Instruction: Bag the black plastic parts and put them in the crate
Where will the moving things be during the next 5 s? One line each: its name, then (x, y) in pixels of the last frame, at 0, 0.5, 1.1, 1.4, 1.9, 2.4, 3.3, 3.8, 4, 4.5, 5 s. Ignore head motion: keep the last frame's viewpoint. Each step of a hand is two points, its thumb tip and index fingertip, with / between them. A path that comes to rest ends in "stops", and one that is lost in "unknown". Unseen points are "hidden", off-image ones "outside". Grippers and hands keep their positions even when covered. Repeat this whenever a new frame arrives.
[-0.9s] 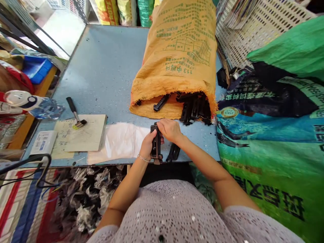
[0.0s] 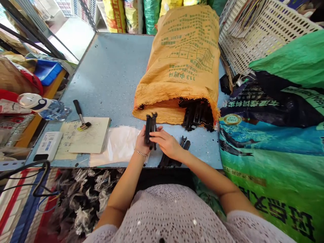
long black plastic part: (151, 130) (154, 138) (162, 150) hidden hidden hidden hidden hidden hidden hidden hidden
long black plastic part: hidden hidden (181, 121) (156, 143) (155, 143) (155, 147) hidden hidden hidden hidden hidden
long black plastic part: hidden hidden hidden hidden (189, 104) (184, 103) (158, 139) (152, 145) (160, 149) (146, 146) (110, 141)
clear plastic bag: hidden hidden hidden hidden hidden hidden hidden hidden hidden (133, 148) (118, 150)
left hand: (145, 124)/(156, 127) (153, 130)/(154, 127) (161, 142)/(159, 134) (155, 132)/(159, 129) (157, 132)/(157, 129) (155, 139)/(150, 134) (158, 136)/(158, 130) (152, 141)/(149, 136) (155, 144)/(157, 140) (139, 145)/(137, 138) (119, 148)/(120, 150)
right hand: (159, 140)/(151, 140) (156, 147)/(161, 149) (179, 121)/(182, 129) (166, 139)/(167, 146) (164, 133)/(163, 140) (185, 109)/(181, 106) (161, 128)/(164, 131) (179, 156)/(178, 145) (190, 152)/(185, 143) (153, 153)/(152, 148) (129, 141)/(126, 143)

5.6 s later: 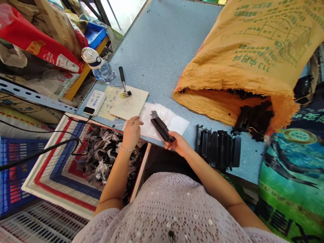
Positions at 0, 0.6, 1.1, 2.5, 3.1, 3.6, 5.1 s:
long black plastic part: (199, 140) (199, 140) (199, 140) (197, 141) (193, 126) (211, 129) (158, 128)
left hand: (138, 124)/(143, 120) (142, 134)/(149, 125) (143, 137)/(142, 123) (112, 154)/(108, 156) (176, 111)/(168, 102) (138, 66)/(136, 60) (148, 135)/(154, 123)
right hand: (167, 133)/(166, 140) (163, 133)/(162, 136) (168, 132)/(161, 140) (198, 148)/(202, 145) (198, 136)/(195, 129) (213, 137)/(209, 131) (161, 134)/(155, 133)

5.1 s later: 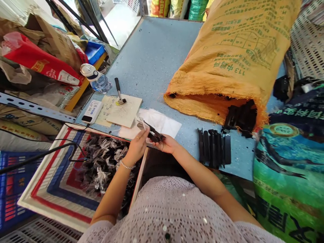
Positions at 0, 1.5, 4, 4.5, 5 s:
long black plastic part: hidden hidden (196, 130) (176, 119) (153, 124)
clear plastic bag: hidden hidden hidden (156, 129) (146, 128)
left hand: (142, 139)/(147, 127) (112, 156)/(108, 161) (116, 148)/(113, 147) (155, 128)/(152, 130) (135, 129)/(139, 121)
right hand: (155, 137)/(149, 137) (207, 139)/(197, 137) (199, 139)/(201, 135) (178, 131)/(177, 127) (158, 136)/(156, 130)

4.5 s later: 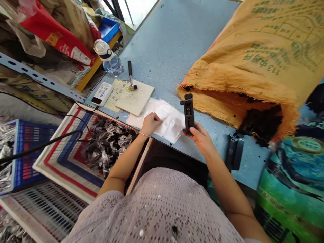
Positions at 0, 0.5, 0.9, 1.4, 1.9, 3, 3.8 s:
long black plastic part: (238, 154) (238, 154) (238, 154) (238, 154) (238, 154) (156, 109) (161, 117)
long black plastic part: (189, 114) (163, 116) (163, 124) (134, 147) hidden hidden hidden
clear plastic bag: (165, 122) (154, 119) (156, 122) (139, 141) hidden hidden hidden
left hand: (163, 120)/(160, 122) (143, 118)/(148, 110) (148, 127)/(151, 115) (135, 155)/(140, 144) (117, 144)/(113, 146) (149, 125)/(143, 116) (140, 117)/(145, 108)
right hand: (189, 127)/(187, 123) (166, 129)/(164, 122) (171, 124)/(160, 129) (168, 158)/(157, 150) (245, 152)/(232, 139) (162, 116)/(156, 116) (165, 131)/(163, 120)

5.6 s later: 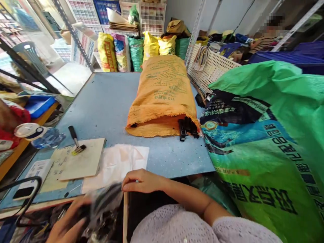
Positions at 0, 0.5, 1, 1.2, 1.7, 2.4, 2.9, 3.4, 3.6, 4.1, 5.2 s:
long black plastic part: (182, 130) (184, 124) (168, 127) (154, 139) (152, 153) (152, 159) (177, 169) stops
long black plastic part: hidden hidden hidden hidden hidden hidden (153, 143) (149, 146) (151, 156) hidden (171, 164)
long black plastic part: hidden hidden hidden hidden hidden hidden hidden hidden hidden (158, 154) (163, 165)
right hand: (125, 189)/(125, 189) (173, 133)/(173, 129) (168, 134)/(168, 127) (159, 144)/(156, 136) (157, 138)/(158, 138) (165, 134)/(164, 136) (161, 142)/(158, 138) (153, 152)/(156, 154) (171, 135)/(172, 138) (168, 145)/(166, 139) (137, 120)/(133, 117)

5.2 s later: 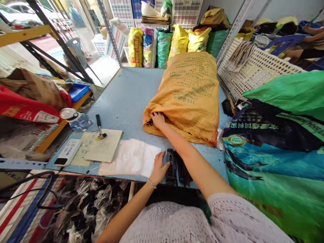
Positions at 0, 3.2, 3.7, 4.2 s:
orange woven sack: (187, 100) (185, 85) (188, 83) (188, 83)
long black plastic part: (150, 122) (159, 160) stops
long black plastic part: hidden (148, 125) (148, 125) (154, 135)
right hand: (154, 119)/(150, 115) (211, 93)/(209, 96) (218, 103)/(222, 100) (189, 133)/(187, 129)

